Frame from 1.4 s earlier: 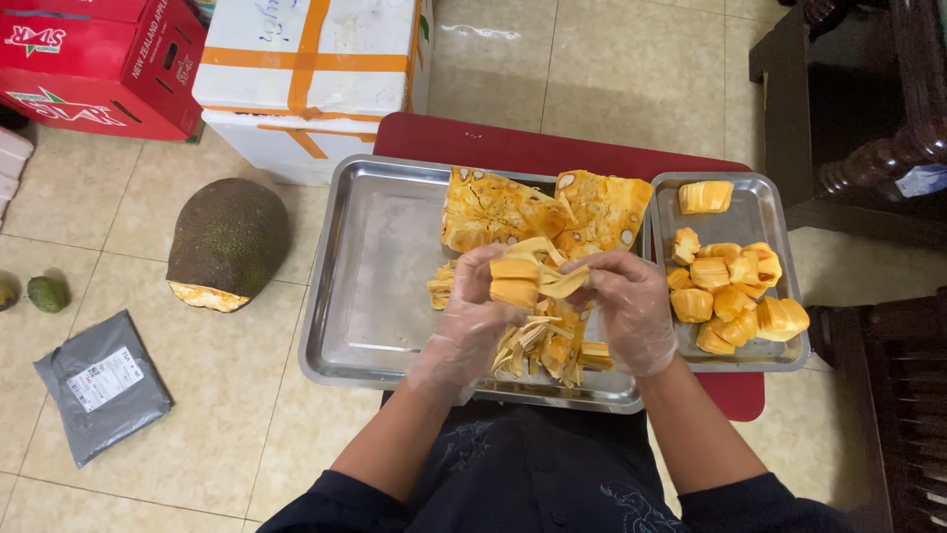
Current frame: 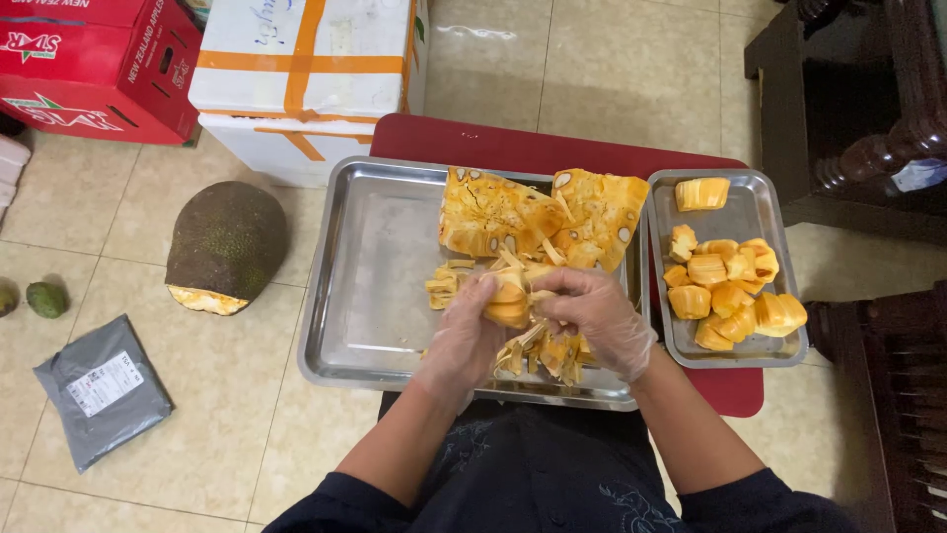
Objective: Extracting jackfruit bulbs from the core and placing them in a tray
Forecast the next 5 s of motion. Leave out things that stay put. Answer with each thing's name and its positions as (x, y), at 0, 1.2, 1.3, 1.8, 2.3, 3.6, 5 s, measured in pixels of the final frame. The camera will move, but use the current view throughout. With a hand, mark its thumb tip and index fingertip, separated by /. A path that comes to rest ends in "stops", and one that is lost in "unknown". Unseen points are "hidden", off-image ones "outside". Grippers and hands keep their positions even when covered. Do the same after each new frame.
small yellow jackfruit bulb: (507, 290) (502, 287) (507, 289) (515, 300) (519, 311) (518, 302) (523, 299)
left hand: (490, 279)/(497, 277) (491, 272)/(496, 270) (497, 277)/(494, 271) (530, 307)/(529, 281) (531, 320)/(520, 309) (528, 320)/(523, 280) (524, 303)/(523, 279)
right hand: (537, 310)/(526, 284) (526, 284)/(532, 269) (523, 284)/(531, 273) (525, 294)/(528, 284) (519, 301)/(520, 299) (563, 278)/(575, 272) (557, 295)/(557, 285)

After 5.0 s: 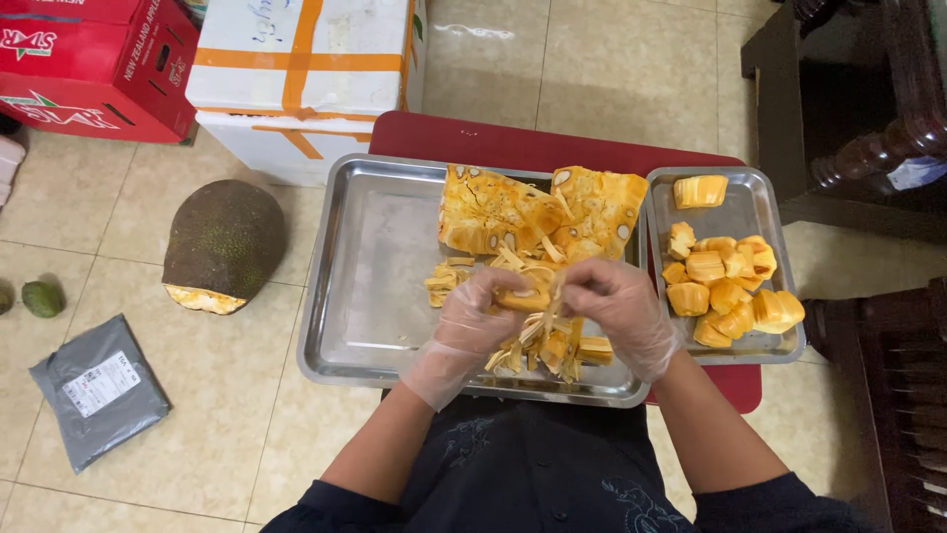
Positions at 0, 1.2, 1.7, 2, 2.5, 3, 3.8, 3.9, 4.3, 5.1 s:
small yellow jackfruit bulb: (522, 298) (497, 287) (510, 291) (520, 295) (521, 304) (525, 301) (529, 309) (529, 310) (531, 311) (531, 296)
yellow jackfruit bulb: hidden (477, 339) (493, 340) (506, 346) (504, 351) (515, 350) (524, 344) (524, 346) (527, 350) (530, 360)
left hand: (524, 302)/(522, 277) (491, 304)/(506, 285) (490, 285)/(517, 288) (513, 290)/(519, 265) (499, 286)/(540, 282) (511, 298)/(534, 272) (515, 293)/(531, 272) (516, 296)/(532, 270) (520, 301)/(532, 270) (540, 299)/(540, 286)
right hand: (557, 293)/(556, 284) (571, 270)/(571, 256) (539, 288)/(536, 270) (536, 291)/(542, 299) (554, 285)/(566, 298) (536, 301)/(549, 302) (528, 315)/(543, 305) (528, 317)/(545, 302) (523, 320)/(542, 292) (518, 320)/(515, 275)

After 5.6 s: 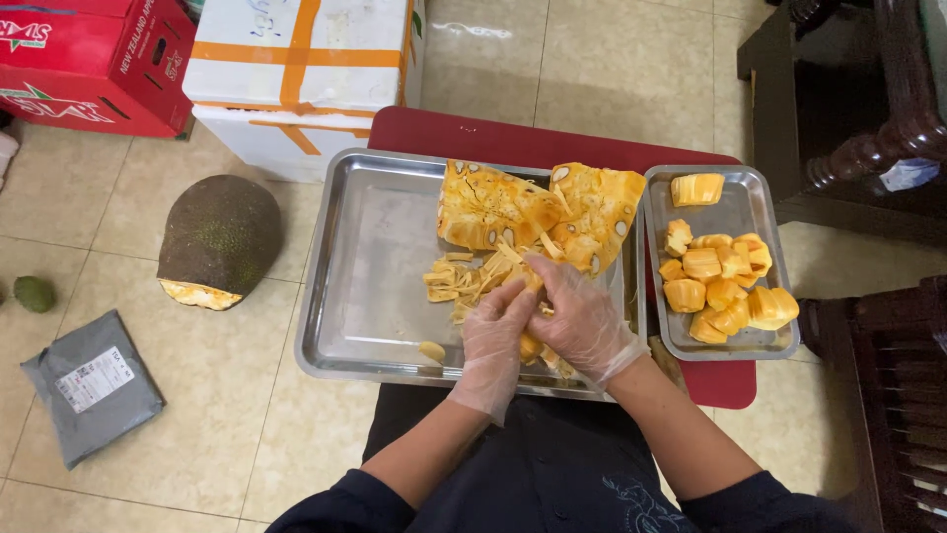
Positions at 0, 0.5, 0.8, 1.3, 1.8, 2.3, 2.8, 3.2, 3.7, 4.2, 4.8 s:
small yellow jackfruit bulb: (531, 283) (525, 278) (524, 282) hidden hidden hidden hidden hidden (517, 312) (512, 307) (510, 308)
yellow jackfruit bulb: (530, 345) (528, 341) (526, 344) (523, 345) (516, 345) (519, 346) (520, 349) (514, 351) (488, 341) (480, 341) (475, 340)
left hand: (529, 291)/(520, 280) (527, 276)/(525, 274) (537, 281)/(529, 277) (527, 288)/(519, 288) (523, 287)/(513, 286) (526, 289)/(519, 289) (535, 293)/(526, 293) (533, 299)/(524, 289) (521, 293)/(524, 292) (501, 286)/(529, 295) (501, 296)/(507, 262)
right hand: (523, 297)/(525, 259) (515, 289)/(523, 271) (520, 296)/(517, 272) (526, 299)/(522, 269) (510, 300)/(513, 287) (518, 307)/(520, 289) (519, 305)/(526, 291) (526, 312)/(518, 292) (549, 323)/(525, 263) (584, 289)/(546, 278) (530, 297)/(538, 248)

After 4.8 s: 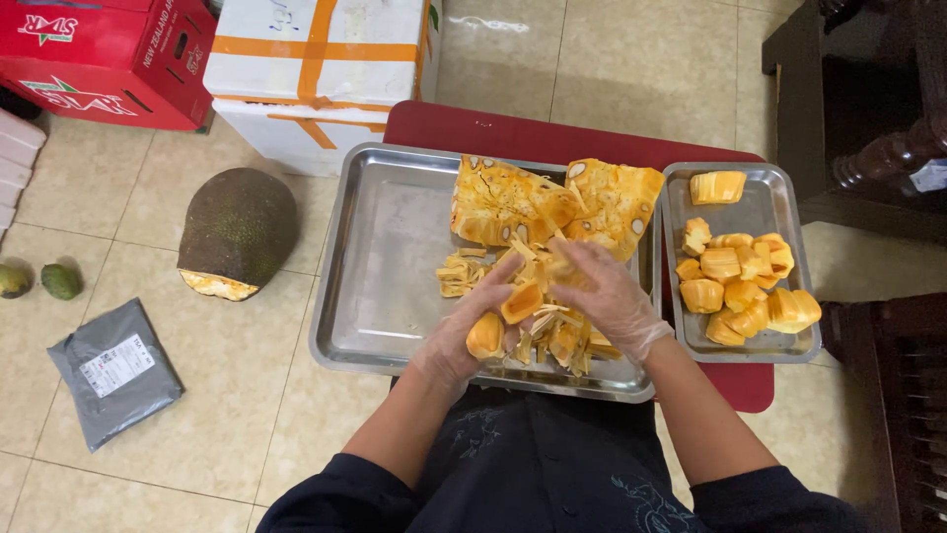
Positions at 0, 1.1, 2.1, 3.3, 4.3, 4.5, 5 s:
small yellow jackfruit bulb: (521, 303) (741, 238) (723, 216) stops
yellow jackfruit bulb: (485, 335) (521, 336) (522, 289) (537, 286) stops
left hand: (512, 291)/(519, 258) (528, 277)/(519, 266) (515, 260)/(531, 260) (536, 280)/(533, 262) (516, 283)/(534, 259) (530, 286)/(529, 261) (548, 292)/(535, 262)
right hand: (541, 293)/(550, 244) (754, 244)/(779, 206) (527, 302)/(528, 275) (553, 300)/(544, 267) (600, 286)/(592, 283) (563, 296)/(569, 297) (549, 298)/(562, 297)

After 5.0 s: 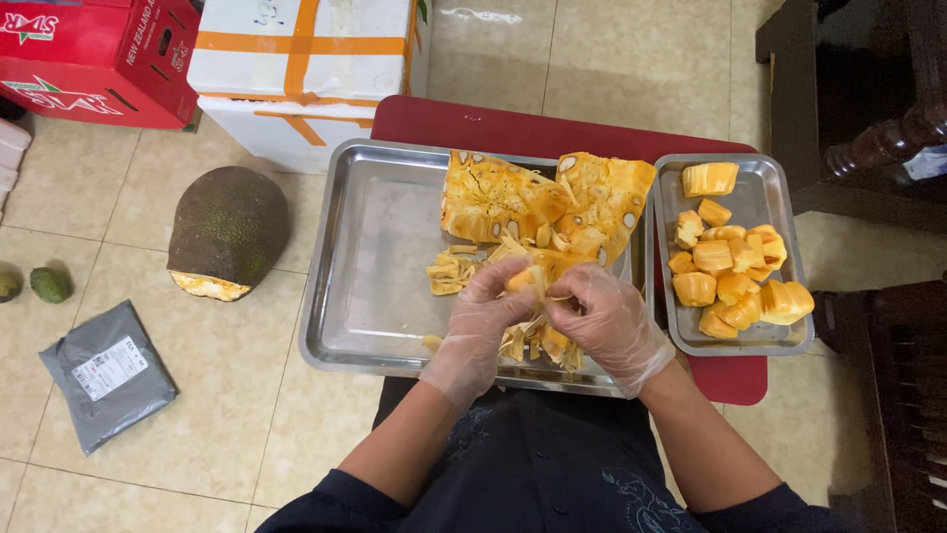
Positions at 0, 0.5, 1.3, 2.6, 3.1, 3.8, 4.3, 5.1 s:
yellow jackfruit bulb: (525, 283) (528, 290) (503, 290) (505, 305) (520, 304) (528, 297) stops
left hand: (537, 293)/(525, 262) (541, 300)/(531, 269) (505, 299)/(495, 272) (492, 303)/(508, 275) (511, 314)/(517, 281) (533, 307)/(525, 274) (546, 319)/(531, 279) (551, 314)/(529, 283)
right hand: (538, 299)/(551, 298) (560, 281)/(569, 299) (510, 307)/(524, 296) (549, 289)/(567, 299) (527, 305)/(536, 298) (547, 303)/(546, 297) (545, 312)/(551, 303) (552, 312)/(544, 297)

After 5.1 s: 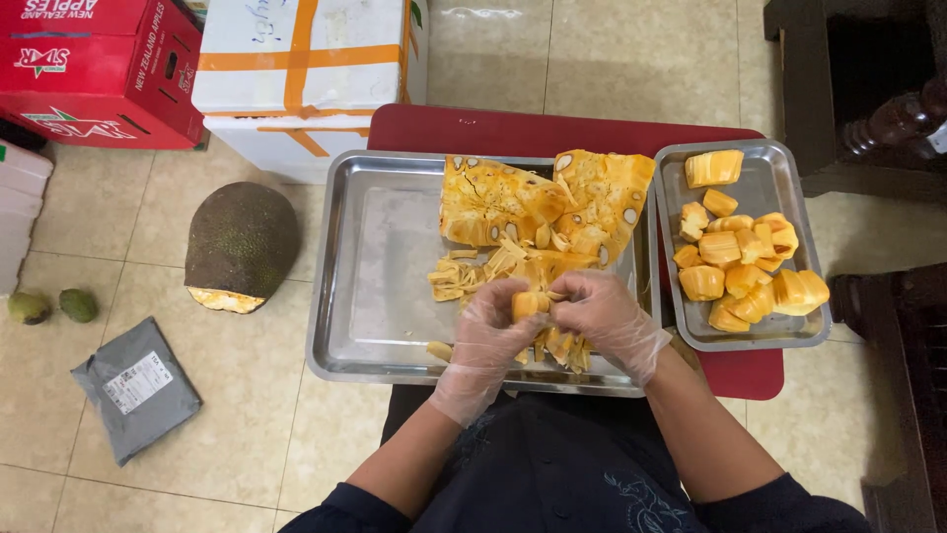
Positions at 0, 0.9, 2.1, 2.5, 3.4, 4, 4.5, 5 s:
yellow jackfruit bulb: (530, 305) (498, 280) hidden (779, 206) stops
jackfruit bulb with pale fibers: hidden hidden (609, 339) (609, 339) (593, 303) (586, 304) (564, 284) (560, 284)
left hand: (549, 316)/(527, 285) (481, 266)/(508, 255) (533, 274)/(498, 244) (487, 264)/(480, 249) (596, 314)/(594, 281) (599, 331)/(589, 282) (565, 291)/(559, 258) (559, 288)/(550, 257)
right hand: (551, 314)/(542, 298) (541, 325)/(539, 272) (729, 238)/(761, 178) (633, 313)/(634, 291) (599, 347)/(617, 275) (599, 308)/(602, 304) (635, 290)/(639, 283) (583, 289)/(583, 275)

